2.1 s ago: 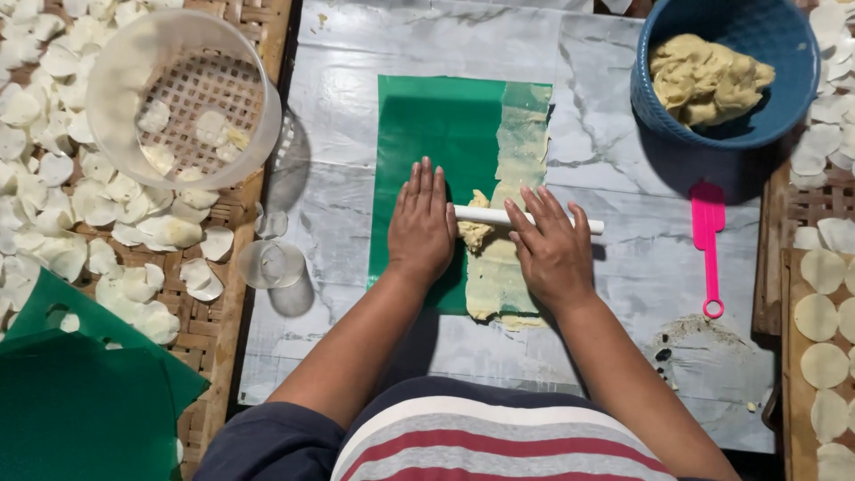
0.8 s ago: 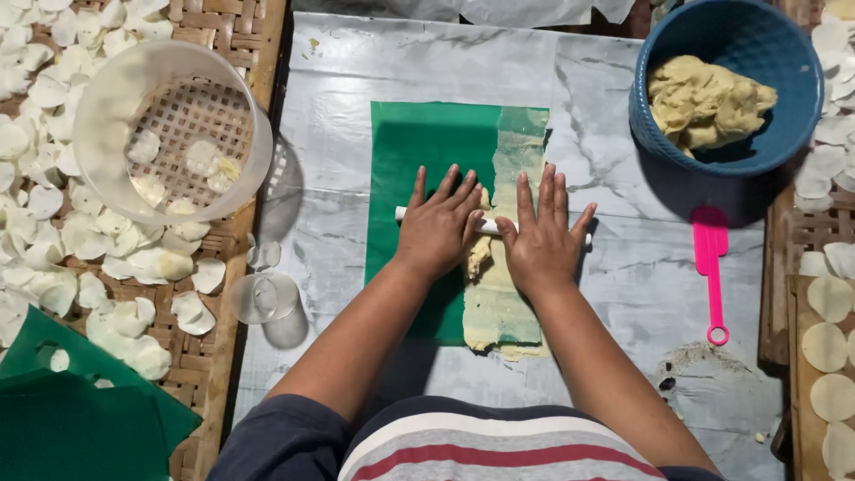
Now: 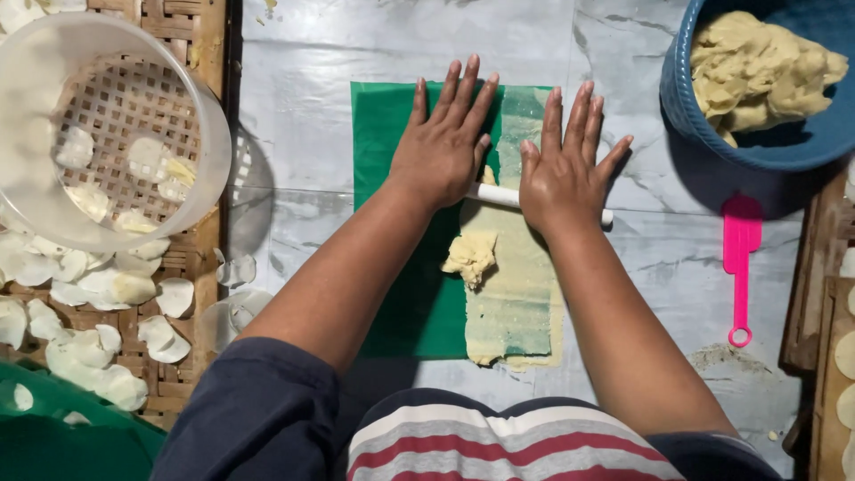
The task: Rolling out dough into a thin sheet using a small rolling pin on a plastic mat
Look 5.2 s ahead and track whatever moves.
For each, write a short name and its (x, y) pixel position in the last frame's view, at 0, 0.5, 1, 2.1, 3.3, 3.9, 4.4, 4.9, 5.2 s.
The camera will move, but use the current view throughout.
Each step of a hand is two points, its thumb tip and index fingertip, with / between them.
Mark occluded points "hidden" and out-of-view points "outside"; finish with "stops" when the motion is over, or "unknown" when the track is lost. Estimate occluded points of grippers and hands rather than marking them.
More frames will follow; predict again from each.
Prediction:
white rolling pin: (508, 198) (510, 229) (509, 187) (521, 182) (526, 123) (529, 106) (471, 286) (468, 299) (461, 278)
left hand: (483, 135)/(487, 76) (467, 209)/(456, 159) (464, 152)/(454, 101) (471, 154)/(460, 103) (474, 25)/outside (434, 50)/outside (454, 273)/(453, 231) (446, 288)/(435, 247) (430, 266)/(418, 218)
right hand: (528, 139)/(559, 90) (512, 231)/(547, 185) (521, 172)/(555, 128) (519, 181)/(563, 135) (565, 48)/(599, 21) (575, 144)/(573, 115) (516, 304)/(508, 274) (498, 304)/(496, 260) (487, 267)/(486, 221)

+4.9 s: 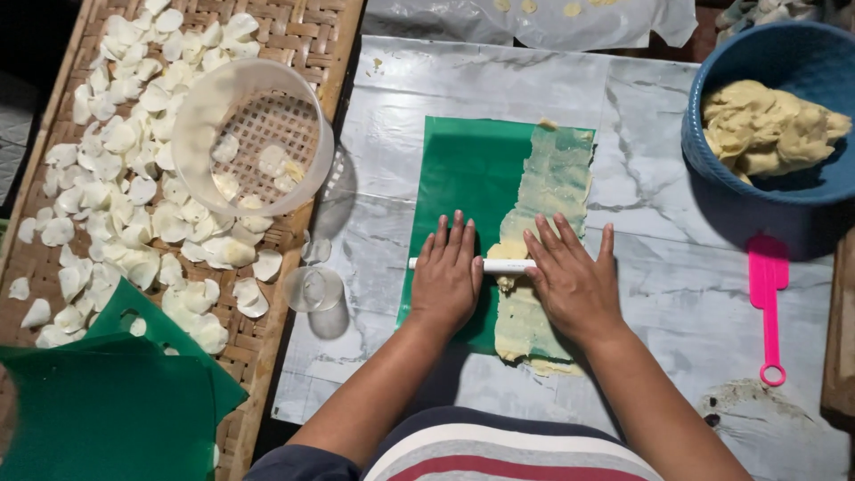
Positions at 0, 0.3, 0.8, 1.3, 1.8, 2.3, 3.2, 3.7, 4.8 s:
white rolling pin: (500, 266) (495, 251) (494, 215) (505, 264) (501, 263) (496, 264) (509, 282) (502, 268) (497, 254)
green plastic mat: (497, 238) (497, 238) (493, 204) (494, 249) stops
flattened sheet of yellow dough: (537, 247) (537, 247) (526, 224) (533, 258) stops
left hand: (481, 257)/(474, 221) (470, 241)/(462, 200) (469, 185)/(458, 142) (482, 273)/(471, 232) (461, 264)/(463, 249) (469, 270)/(475, 230) (507, 263)/(503, 222) (473, 241)/(475, 221) (467, 222)/(455, 180)
right hand: (525, 268)/(526, 233) (518, 240)/(519, 204) (512, 180)/(520, 143) (516, 268)/(539, 257) (529, 275)/(534, 250) (519, 275)/(531, 254) (531, 283)/(544, 247) (524, 285)/(531, 266) (519, 226)/(539, 189)

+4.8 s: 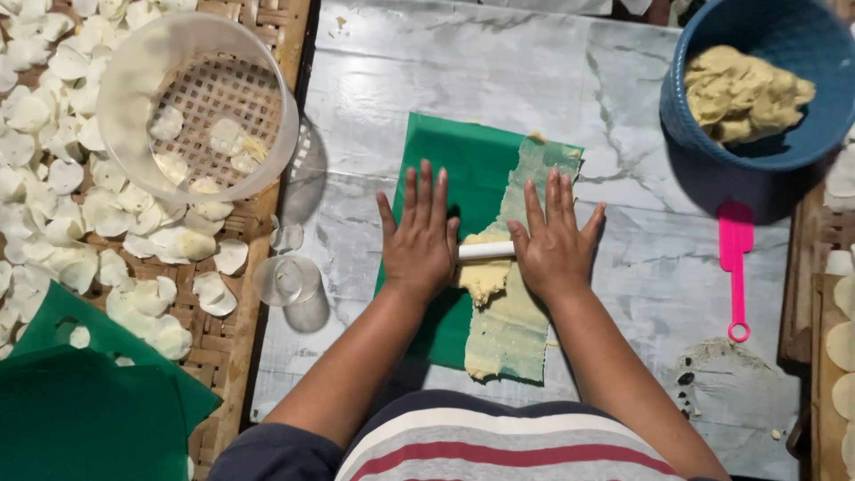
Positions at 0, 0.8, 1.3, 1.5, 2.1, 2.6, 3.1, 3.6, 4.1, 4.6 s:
white rolling pin: (488, 250) (499, 214) (504, 252) (502, 258) (501, 234) (501, 254) (507, 247) (502, 232) (514, 210) (514, 203)
green plastic mat: (477, 249) (480, 218) (480, 252) (480, 252) (480, 252) (485, 268) (483, 263) stops
flattened sheet of yellow dough: (514, 263) (519, 239) (522, 266) (522, 266) (522, 266) (529, 277) (524, 272) (518, 271) (527, 266) (527, 263)
left hand: (456, 218)/(441, 173) (461, 174)/(434, 137) (459, 270)/(459, 218) (462, 261)/(466, 221) (458, 213)/(453, 167) (478, 271)/(454, 198) (461, 256)/(460, 206) (456, 216)/(459, 174) (460, 162)/(456, 114) (468, 185)/(458, 139)
right hand: (509, 220)/(529, 180) (512, 184)/(536, 146) (533, 267)/(541, 244) (536, 270)/(538, 236) (535, 219)/(546, 177) (532, 238)/(550, 197) (537, 250)/(558, 204) (533, 210)/(553, 169) (536, 163)/(557, 112) (558, 156)/(572, 121)

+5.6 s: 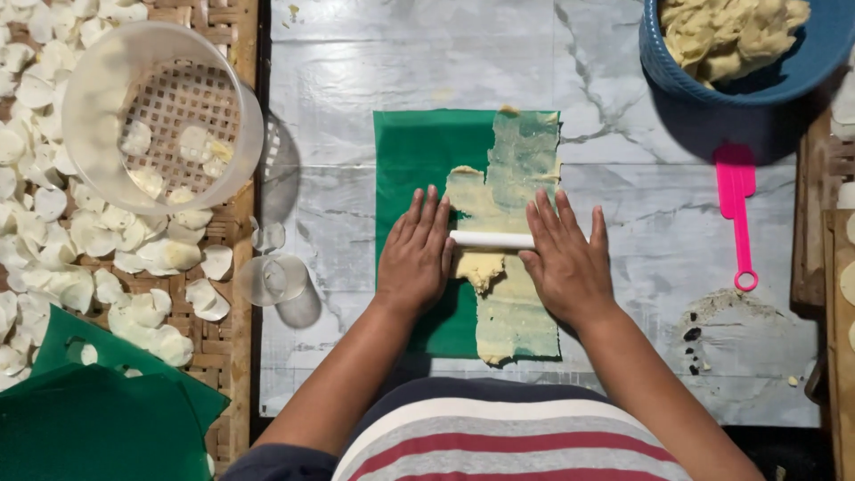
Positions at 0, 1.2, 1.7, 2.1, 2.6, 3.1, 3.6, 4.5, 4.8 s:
white rolling pin: (497, 240) (503, 204) (502, 203) (503, 209) (502, 186) (493, 150) (495, 122) (500, 246) (492, 248)
left hand: (453, 237)/(450, 199) (443, 206)/(445, 180) (444, 210)/(451, 186) (443, 213)/(449, 190) (447, 169)/(435, 124) (446, 93)/(431, 52) (427, 117)/(420, 69) (455, 187)/(422, 157) (443, 206)/(422, 174)
right hand: (524, 251)/(531, 207) (538, 169)/(536, 163) (522, 102)/(522, 99) (497, 188)/(496, 183) (524, 171)/(533, 128) (521, 98)/(537, 47) (541, 137)/(546, 128) (531, 257)/(536, 242) (523, 261)/(528, 244)

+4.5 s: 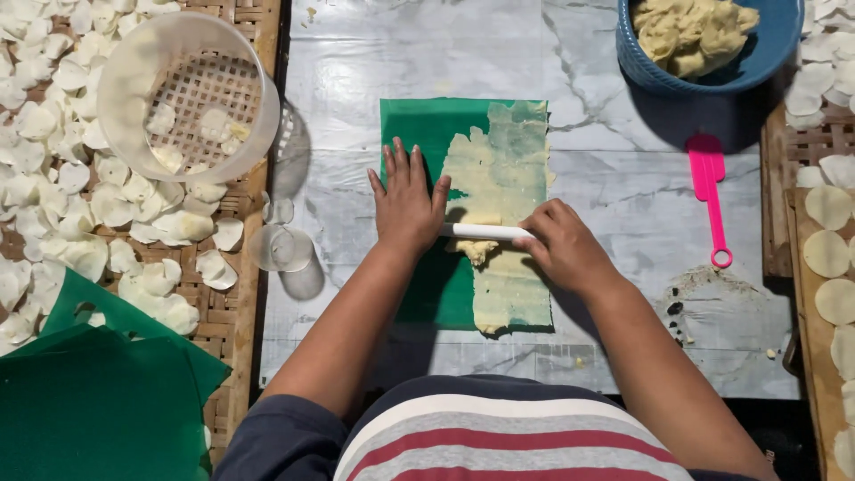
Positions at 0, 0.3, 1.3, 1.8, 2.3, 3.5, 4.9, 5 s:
white rolling pin: (489, 232) (482, 235) (467, 207) (469, 224) (467, 193) (455, 150) (485, 258) (486, 267)
left hand: (447, 176)/(415, 150) (435, 194)/(416, 165) (426, 145)/(404, 109) (434, 195)/(423, 153) (419, 160)/(406, 118) (451, 198)/(426, 150) (454, 227)/(435, 179) (453, 237)/(435, 189)
right hand: (518, 242)/(523, 228) (511, 247)/(515, 230) (490, 161)/(497, 122) (499, 183)/(513, 142) (503, 158)/(509, 115) (489, 168)/(504, 123) (511, 213)/(529, 178) (511, 226)/(526, 187)

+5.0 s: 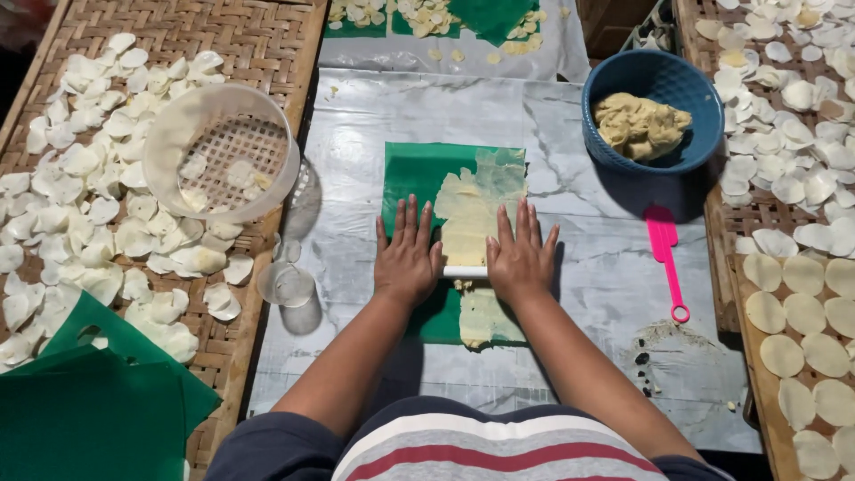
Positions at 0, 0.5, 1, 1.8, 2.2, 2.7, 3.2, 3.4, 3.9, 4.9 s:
white rolling pin: (466, 271) (466, 272) (468, 280) (473, 285) (474, 298) (481, 354) (480, 324) (473, 258) (471, 278) (478, 249)
left hand: (440, 243)/(428, 204) (439, 217)/(406, 186) (435, 243)/(413, 210) (430, 245)/(407, 212) (432, 278)/(414, 240) (425, 364)/(430, 323) (418, 321)/(434, 306) (415, 258)/(435, 242) (440, 209)/(439, 181) (454, 194)/(447, 157)
right hand: (488, 237)/(501, 209) (504, 222)/(518, 201) (499, 245)/(508, 213) (505, 246)/(512, 216) (515, 278)/(522, 243) (528, 361)/(538, 331) (529, 340)/(525, 315) (517, 282)/(514, 254) (494, 240)/(500, 221) (502, 237)/(520, 217)

